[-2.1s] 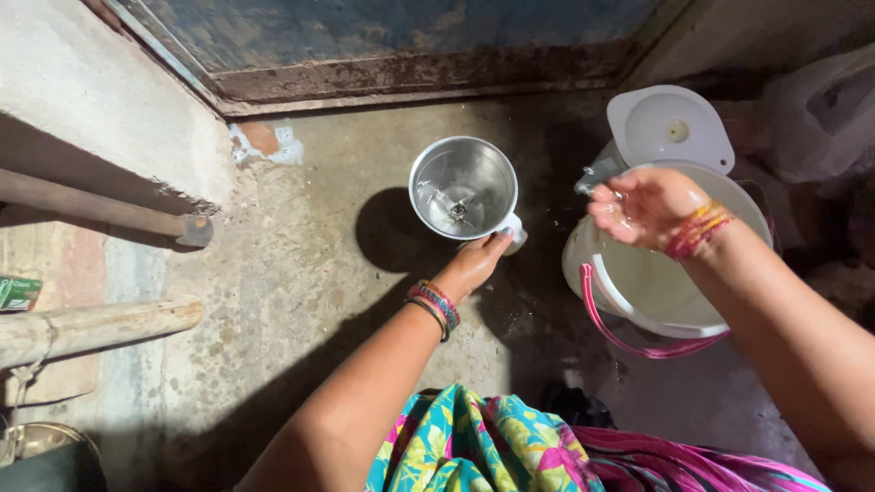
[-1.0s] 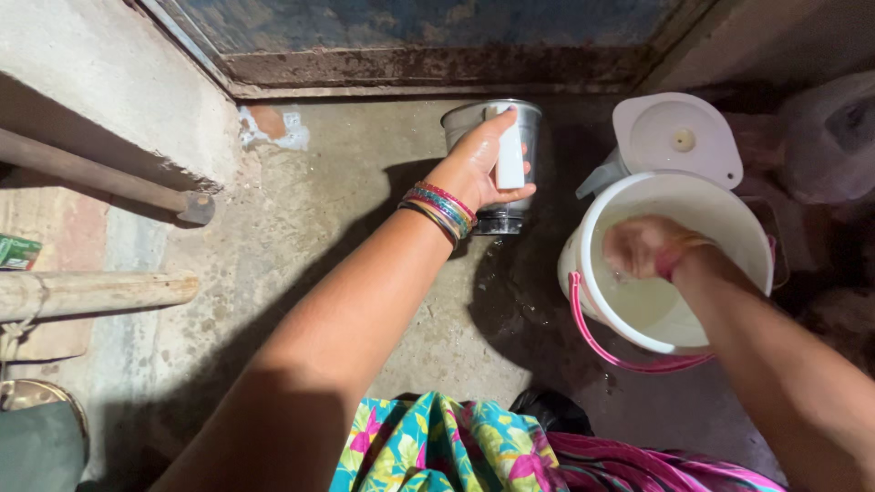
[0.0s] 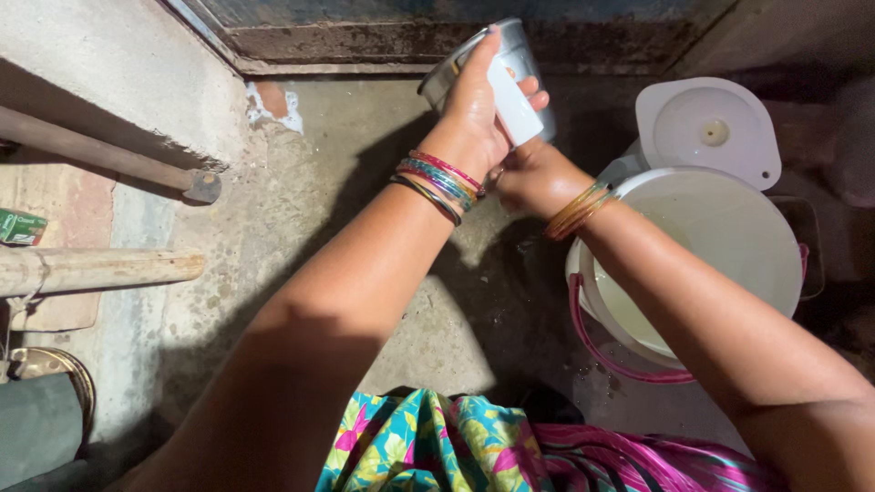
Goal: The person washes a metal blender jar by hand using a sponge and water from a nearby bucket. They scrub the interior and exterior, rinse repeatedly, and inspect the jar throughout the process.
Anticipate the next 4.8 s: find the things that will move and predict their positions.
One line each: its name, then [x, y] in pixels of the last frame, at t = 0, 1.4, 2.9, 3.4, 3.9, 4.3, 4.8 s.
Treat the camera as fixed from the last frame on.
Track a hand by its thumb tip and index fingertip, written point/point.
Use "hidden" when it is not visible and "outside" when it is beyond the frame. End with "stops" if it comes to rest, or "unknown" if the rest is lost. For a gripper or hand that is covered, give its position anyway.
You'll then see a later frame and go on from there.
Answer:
steel blender jar with white handle: [489, 93] [526, 122] [502, 221] [494, 211] [506, 231] stops
left hand: [494, 32]/[515, 64] [522, 83]/[526, 131] [481, 197]/[477, 170] [475, 176]/[480, 165] [487, 186]/[506, 182] [489, 189]/[504, 188] [490, 189]/[508, 191]
right hand: [495, 184]/[495, 174] [667, 224]/[658, 235] [644, 195]/[620, 201] [476, 208]/[475, 177] [450, 210]/[455, 208] stops

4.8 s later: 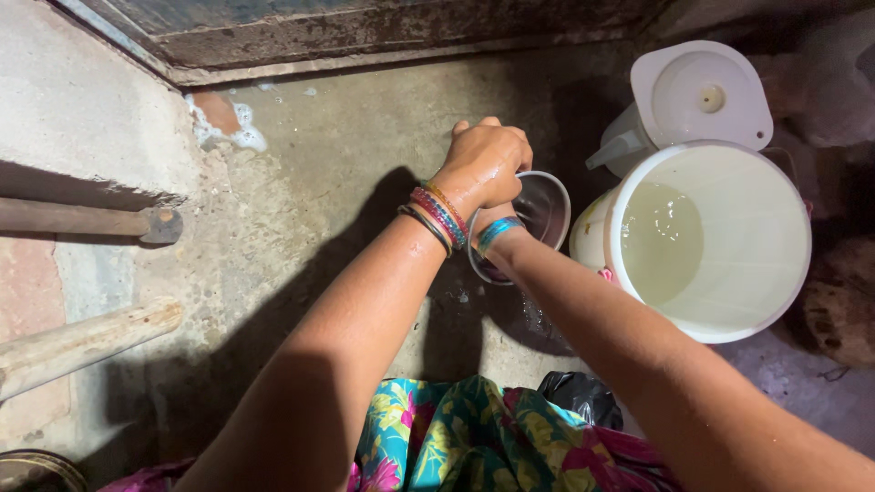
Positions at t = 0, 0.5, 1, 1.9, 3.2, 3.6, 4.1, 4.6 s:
steel blender jar with white handle: [520, 227] [517, 227] [516, 227] [499, 176] [526, 152] [521, 138] [516, 167] [526, 169]
left hand: [502, 181]/[521, 180] [501, 179]/[519, 180] [503, 181]/[517, 174] [459, 142]/[445, 137] [453, 105]/[457, 109] [468, 86]/[479, 93] [525, 156]/[528, 149] [514, 203]/[510, 195]
right hand: [452, 200]/[457, 196] [449, 201]/[458, 187] [480, 237]/[477, 214] [671, 180]/[670, 185] [684, 204]/[681, 212] [671, 129]/[640, 127] [703, 136]/[710, 147] [650, 208]/[643, 219]

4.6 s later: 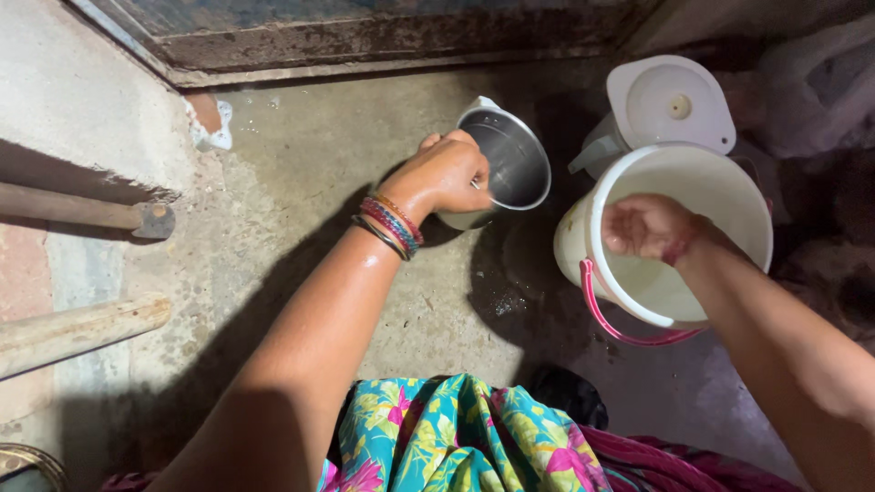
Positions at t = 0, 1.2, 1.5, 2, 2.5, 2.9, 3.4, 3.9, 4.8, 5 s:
steel blender jar with white handle: [495, 164] [510, 199] [490, 201] [502, 222] [500, 225] [497, 223] [483, 210] [483, 198] [509, 209] [521, 183]
left hand: [484, 195]/[481, 189] [497, 154]/[515, 138] [489, 146]/[504, 134] [502, 182]/[525, 174] [502, 186]/[526, 179] [499, 186]/[524, 178] [469, 173]/[481, 157] [455, 160]/[477, 144] [491, 275]/[518, 186] [515, 239]/[511, 206]
right hand: [611, 206]/[606, 216] [659, 210]/[624, 223] [524, 180]/[510, 185] [461, 214]/[461, 207] [461, 207]/[459, 206] [464, 200]/[460, 202] [459, 205]/[460, 200] [434, 213]/[445, 202] [649, 211]/[642, 224] [626, 186]/[616, 200]

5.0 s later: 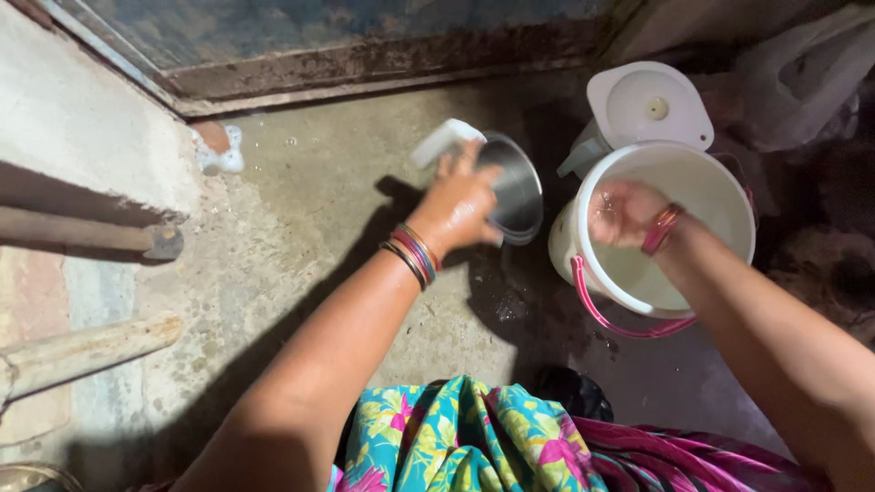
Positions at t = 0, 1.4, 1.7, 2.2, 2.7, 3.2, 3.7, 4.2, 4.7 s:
steel blender jar with white handle: [495, 189] [464, 143] [459, 142] [475, 156] [465, 148] [462, 150] [453, 128] [431, 114] [464, 148]
left hand: [493, 242]/[488, 211] [401, 151]/[455, 168] [400, 151]/[448, 173] [400, 141]/[446, 169] [401, 139]/[449, 161] [390, 128]/[419, 149] [374, 109]/[406, 127] [345, 101]/[382, 125] [432, 102]/[414, 159]
right hand: [599, 187]/[590, 201] [569, 89]/[527, 94] [613, 143]/[604, 140] [602, 197]/[599, 213] [475, 186]/[468, 96] [504, 144]/[527, 96] [486, 161]/[543, 94] [632, 183]/[629, 191] [620, 139]/[606, 149]

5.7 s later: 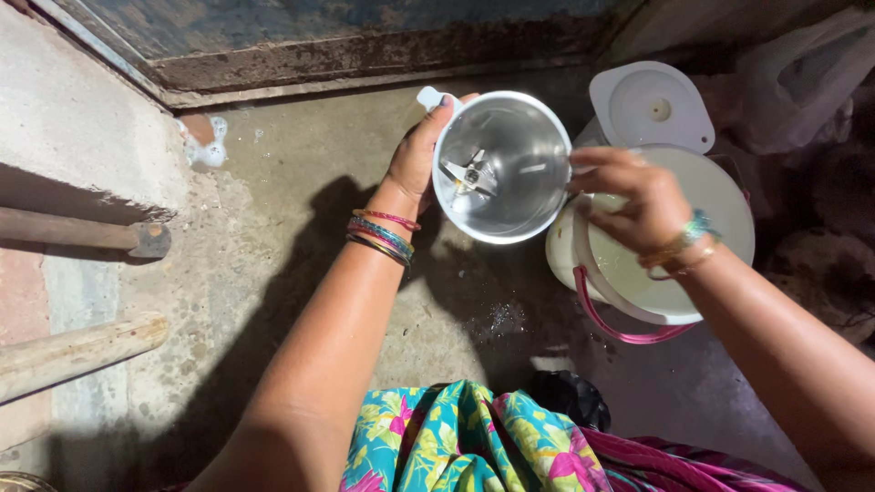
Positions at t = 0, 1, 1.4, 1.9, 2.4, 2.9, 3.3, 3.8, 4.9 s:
steel blender jar with white handle: [500, 168] [515, 197] [510, 157] [499, 167] [473, 167] [455, 180] [463, 170] [463, 148] [495, 95]
left hand: [441, 101]/[477, 104] [478, 120]/[492, 134] [508, 146]/[498, 143] [465, 182]/[467, 190] [469, 83]/[488, 110] [434, 99]/[462, 112] [484, 113]/[508, 140] [497, 160]/[478, 153] [428, 114]/[429, 120]
right hand: [588, 211]/[581, 191] [510, 121]/[496, 127] [495, 177]/[490, 161] [515, 211]/[510, 196] [618, 191]/[615, 196] [630, 176]/[626, 190] [556, 130]/[537, 134] [596, 217]/[593, 224] [513, 174]/[548, 67]

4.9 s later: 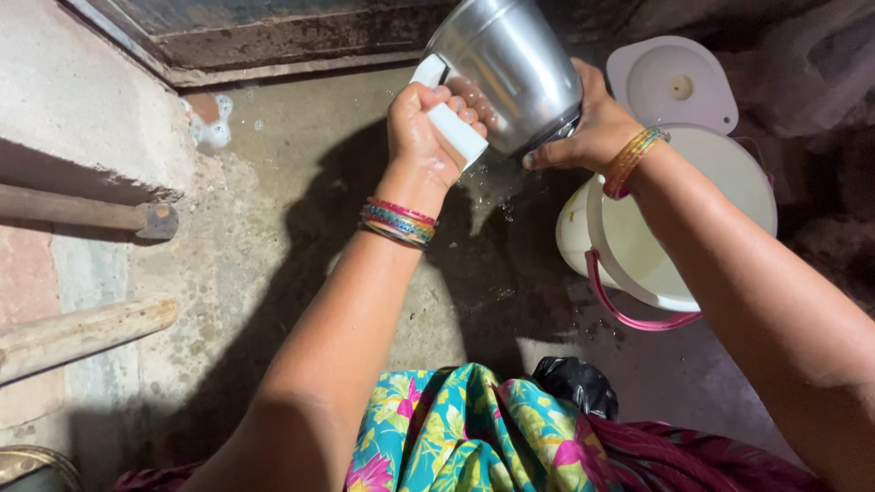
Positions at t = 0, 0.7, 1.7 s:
steel blender jar with white handle: [509, 75] [503, 134] [494, 165]
left hand: [438, 95]/[439, 102] [512, 91]/[509, 124] [503, 202]/[504, 189]
right hand: [526, 160]/[566, 45] [629, 211]/[627, 221] [626, 197]/[622, 205]

